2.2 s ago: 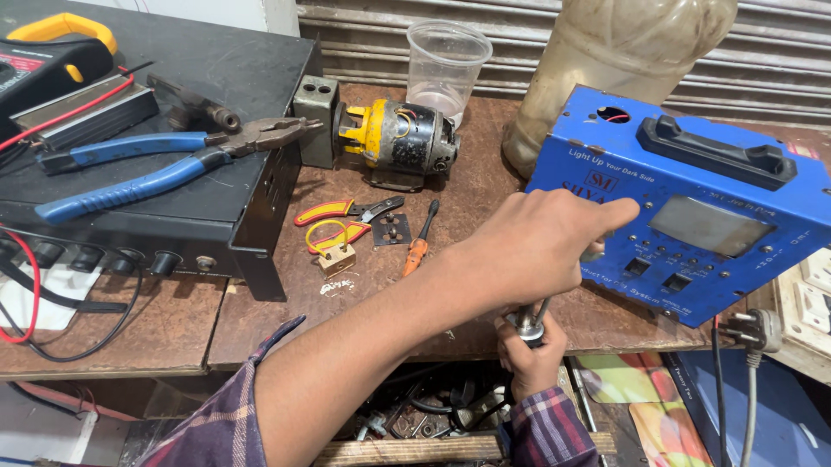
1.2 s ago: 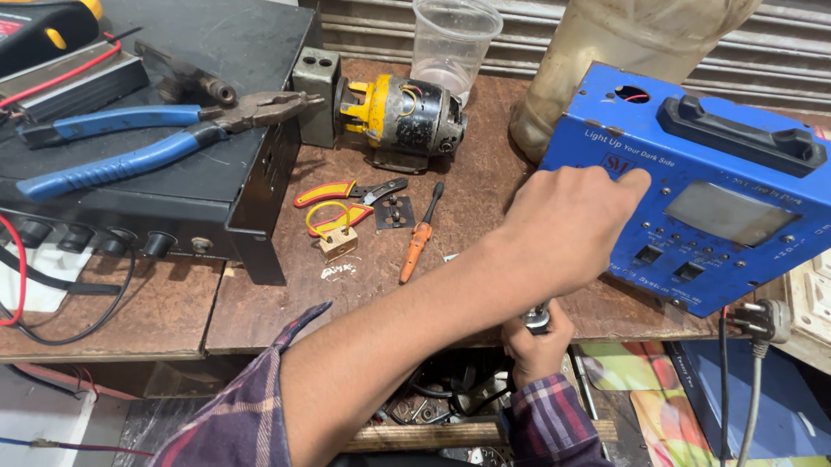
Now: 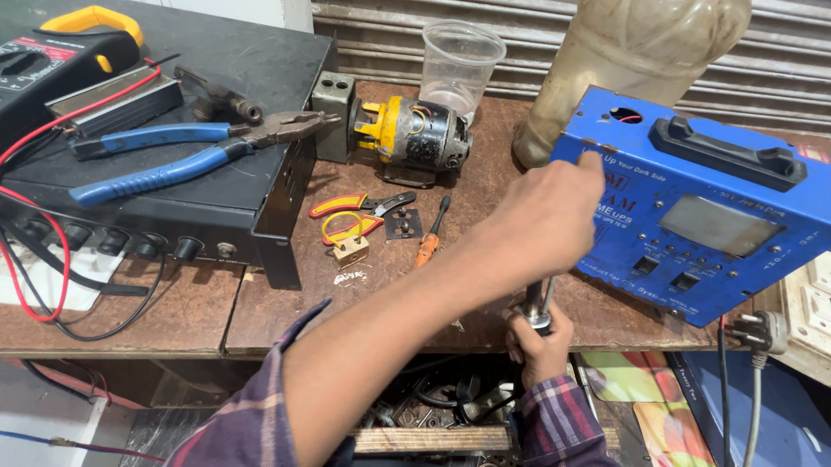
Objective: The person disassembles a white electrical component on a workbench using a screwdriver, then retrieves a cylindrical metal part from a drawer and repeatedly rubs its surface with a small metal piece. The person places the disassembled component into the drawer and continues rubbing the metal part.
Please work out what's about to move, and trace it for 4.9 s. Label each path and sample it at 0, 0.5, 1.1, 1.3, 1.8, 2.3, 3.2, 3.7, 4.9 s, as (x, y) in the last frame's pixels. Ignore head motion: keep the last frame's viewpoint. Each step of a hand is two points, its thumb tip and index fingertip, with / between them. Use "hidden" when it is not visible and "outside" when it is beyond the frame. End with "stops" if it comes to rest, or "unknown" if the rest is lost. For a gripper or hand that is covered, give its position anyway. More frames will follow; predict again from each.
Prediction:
metal screwdriver with flat winged handle: (551, 279) (553, 250) (567, 251) (556, 252) (544, 287) (558, 251) (542, 288) (547, 265) (561, 249)
left hand: (577, 209)/(579, 178) (560, 219)/(567, 185) (616, 221)/(587, 177) (600, 206)/(582, 188) (562, 208)/(569, 160) (573, 208)/(576, 188) (562, 217)/(567, 154) (558, 220)/(555, 193) (597, 215)/(583, 191)

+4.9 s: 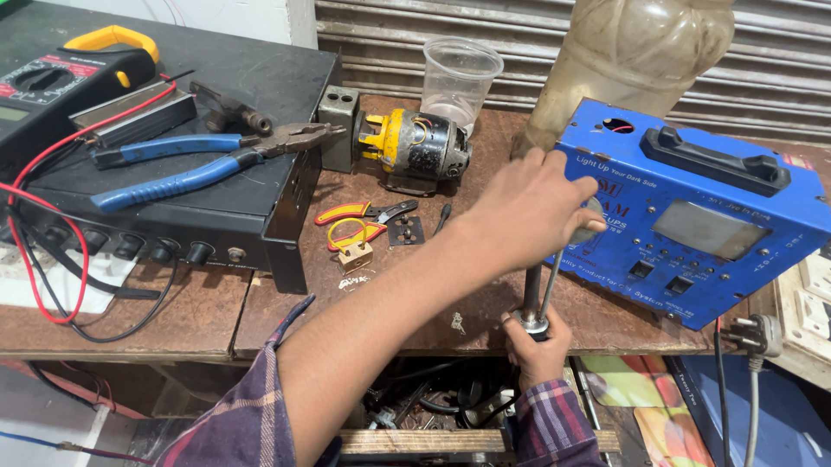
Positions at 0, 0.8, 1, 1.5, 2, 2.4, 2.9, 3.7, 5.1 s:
metal screwdriver with flat winged handle: (560, 256) (545, 300) (548, 284) (551, 262) (551, 292) (549, 289) (547, 286) (556, 270) (551, 280)
left hand: (594, 222)/(580, 199) (557, 241)/(593, 196) (574, 254)/(572, 209) (574, 256)/(543, 212) (605, 248)/(588, 216) (558, 245)/(566, 191) (573, 265)/(559, 207) (559, 230)/(567, 206) (574, 215)/(567, 205)

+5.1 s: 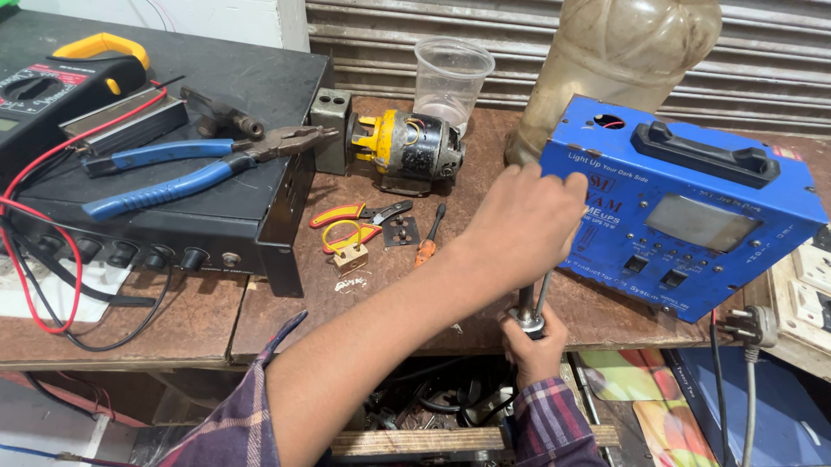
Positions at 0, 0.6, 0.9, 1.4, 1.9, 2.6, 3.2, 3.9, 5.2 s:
soldering iron with metal barrel and black handle: (526, 311) (523, 304) (525, 307) (527, 313) (527, 316) (521, 297) (508, 296) (508, 296) (500, 290)
metal screwdriver with flat winged handle: (547, 276) (543, 252) (545, 263) (536, 298) (534, 303) (458, 237) (446, 239) stops
left hand: (568, 212)/(561, 202) (558, 238)/(545, 209) (584, 243)/(552, 207) (568, 228)/(557, 189) (573, 220)/(553, 188) (451, 200)/(427, 185) (492, 259)/(504, 244) (505, 307)/(519, 290) (497, 302)/(514, 279)
right hand: (502, 315)/(511, 310) (499, 317)/(508, 311) (501, 318)/(508, 311) (503, 317)/(508, 312) (502, 317)/(508, 313) (496, 310)/(505, 311) (488, 303)/(503, 294) (486, 306)/(499, 297) (482, 307)/(491, 291)

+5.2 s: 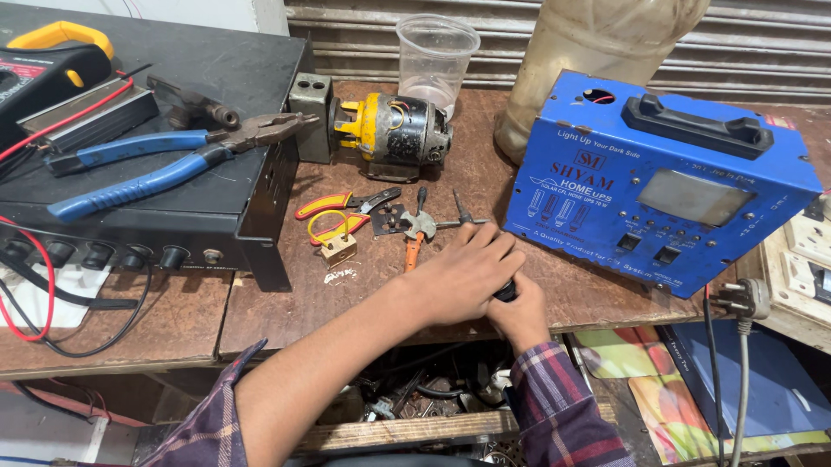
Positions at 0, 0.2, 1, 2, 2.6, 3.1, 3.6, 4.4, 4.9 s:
soldering iron with metal barrel and black handle: (495, 274) (498, 274) (502, 270) (501, 275) (502, 282) (501, 283) (500, 283) (500, 290) (503, 292)
metal screwdriver with flat winged handle: (438, 226) (438, 226) (438, 226) (438, 226) (438, 226) (438, 226) (441, 225) (499, 229) (507, 261)
left hand: (491, 286)/(507, 262) (504, 280)/(508, 266) (387, 262)/(390, 245) (516, 260)/(499, 261) (457, 274)/(444, 259) (421, 277)/(407, 254) (427, 249)/(424, 208) (457, 226)/(477, 211) (491, 266)/(503, 250)
right hand: (477, 291)/(486, 276) (477, 291)/(487, 279) (482, 290)/(493, 288) (496, 307)/(499, 268) (483, 307)/(493, 294) (481, 302)/(493, 300) (483, 304)/(493, 302) (487, 314)/(487, 309) (484, 311)/(486, 310)

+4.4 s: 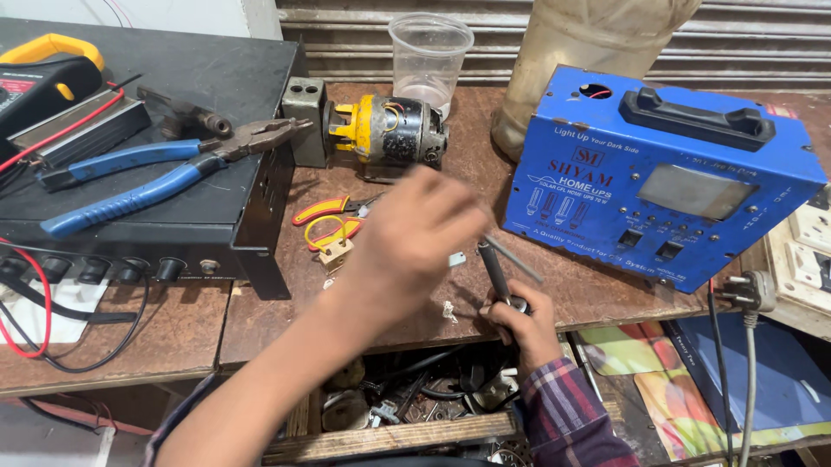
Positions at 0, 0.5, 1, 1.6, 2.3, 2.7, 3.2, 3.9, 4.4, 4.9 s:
soldering iron with metal barrel and black handle: (503, 288) (506, 290) (506, 292) (509, 295) (511, 298) (514, 297) (511, 303) (520, 310) (523, 309) (517, 312)
metal screwdriver with flat winged handle: (491, 241) (500, 264) (512, 263) (508, 253) (519, 255) (525, 255) (517, 262) (526, 264) (534, 270) (522, 263)
left hand: (456, 227)/(475, 212) (492, 265)/(503, 250) (502, 265)/(526, 248) (497, 234)/(517, 212) (515, 235)/(535, 215) (526, 236)/(557, 205) (524, 254)/(529, 231) (522, 239)/(563, 203) (541, 264)/(565, 235) (525, 241)/(545, 218)

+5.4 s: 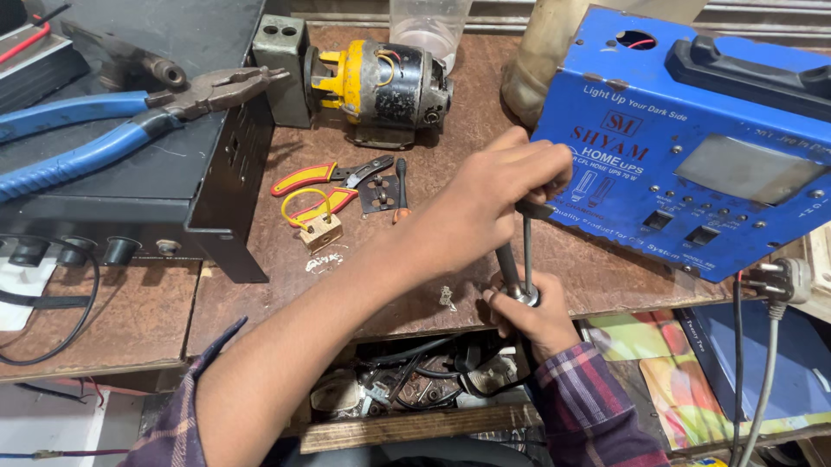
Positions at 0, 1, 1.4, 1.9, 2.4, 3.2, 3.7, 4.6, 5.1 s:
soldering iron with metal barrel and black handle: (513, 280) (517, 298) (525, 303) (533, 298) (527, 277) (520, 275) (520, 277) (525, 293) hidden
metal screwdriver with flat winged handle: (527, 233) (529, 250) (537, 276) (533, 290) (531, 271) (536, 246) (541, 252) (546, 271) hidden
left hand: (509, 211)/(544, 183) (529, 217)/(559, 199) (549, 222)/(591, 186) (548, 202)/(572, 162) (536, 188)/(532, 162) (536, 213)/(568, 195) (567, 224)/(601, 177) (541, 268)/(617, 252) (569, 264)/(616, 207)
right hand: (489, 295)/(491, 295) (494, 305)/(496, 306) (493, 301)/(498, 307) (501, 293)/(502, 295) (503, 272)/(511, 280) (497, 278)/(499, 279) (495, 280)/(503, 285) (503, 301)/(500, 291) (495, 290)/(503, 282)

